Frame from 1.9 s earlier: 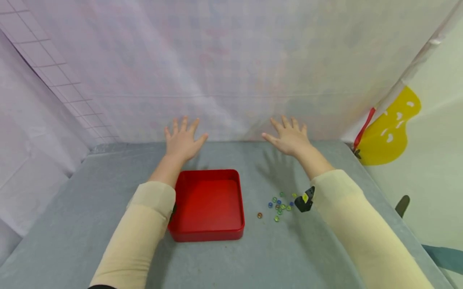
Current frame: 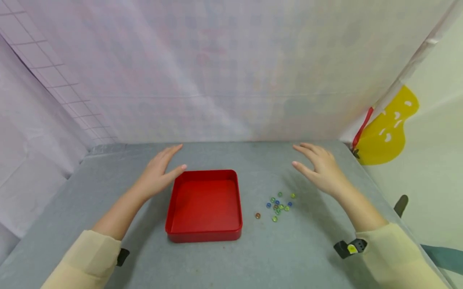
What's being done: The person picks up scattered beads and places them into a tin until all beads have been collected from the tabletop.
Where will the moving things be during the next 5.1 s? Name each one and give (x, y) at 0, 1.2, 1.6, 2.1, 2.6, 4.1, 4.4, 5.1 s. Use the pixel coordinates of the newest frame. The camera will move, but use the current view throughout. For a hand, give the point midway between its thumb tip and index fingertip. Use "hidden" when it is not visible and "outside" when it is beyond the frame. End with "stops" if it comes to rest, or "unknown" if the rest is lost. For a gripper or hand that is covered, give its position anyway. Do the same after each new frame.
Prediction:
left hand: (192, 155) (183, 177) (180, 183) (181, 192) stops
right hand: (298, 155) (303, 181) (302, 185) (299, 188) stops

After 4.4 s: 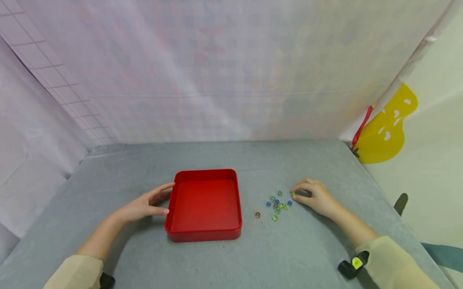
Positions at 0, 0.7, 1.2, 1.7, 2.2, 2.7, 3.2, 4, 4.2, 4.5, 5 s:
yellow-green glass bead: (293, 194) (294, 192) (293, 189) (289, 188) (282, 188) (275, 189) (268, 190) (255, 191) (252, 191) (246, 192) (238, 195)
right hand: (296, 193) (298, 190) (297, 188) (293, 186) (286, 187) (280, 189) (273, 190) (260, 192) (257, 193) (251, 193) (243, 196)

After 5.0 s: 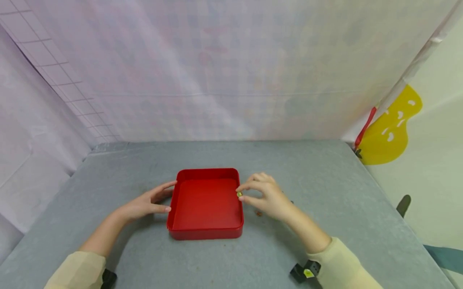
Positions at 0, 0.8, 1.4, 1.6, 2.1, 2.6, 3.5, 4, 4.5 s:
yellow-green glass bead: (239, 194) (229, 199) (228, 202) (228, 202) (228, 215) stops
right hand: (245, 195) (235, 199) (234, 201) (234, 202) (234, 202) (234, 201) (240, 197) (247, 195) (254, 195)

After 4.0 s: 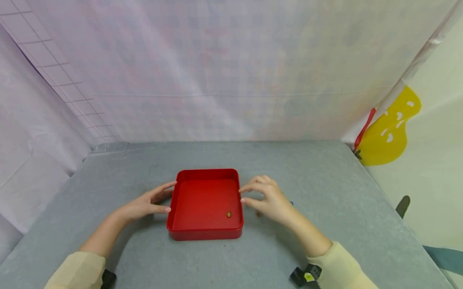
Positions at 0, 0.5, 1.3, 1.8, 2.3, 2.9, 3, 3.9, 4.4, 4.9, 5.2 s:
amber glass bead: (259, 214) (259, 214) (259, 214) (259, 214) (259, 214) (258, 213) (258, 213) (258, 213) (258, 211) (257, 205) (255, 203)
right hand: (247, 196) (254, 196) (263, 202) (264, 207) (264, 212) (264, 214) (264, 214) (264, 214) (264, 210) (261, 206) (259, 204)

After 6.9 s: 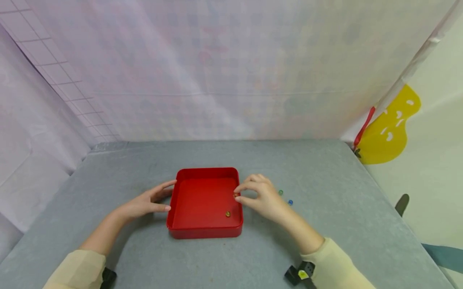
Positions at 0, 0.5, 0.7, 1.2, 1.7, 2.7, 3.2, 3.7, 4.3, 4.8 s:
amber glass bead: (236, 195) (231, 196) (229, 197) (223, 198) (219, 198) (218, 207) stops
right hand: (242, 195) (238, 196) (235, 197) (230, 198) (226, 199) (232, 200) (240, 200) (252, 198) (267, 195) (273, 196)

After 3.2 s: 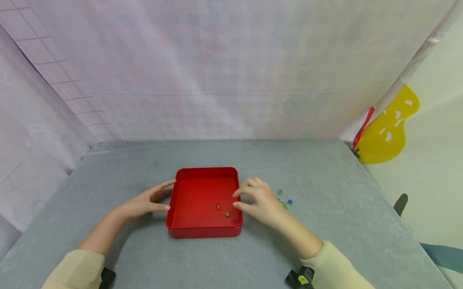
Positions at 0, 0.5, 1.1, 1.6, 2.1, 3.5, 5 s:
right hand: (240, 200) (252, 197) (267, 195) (272, 196) (273, 199) (274, 201) (268, 195)

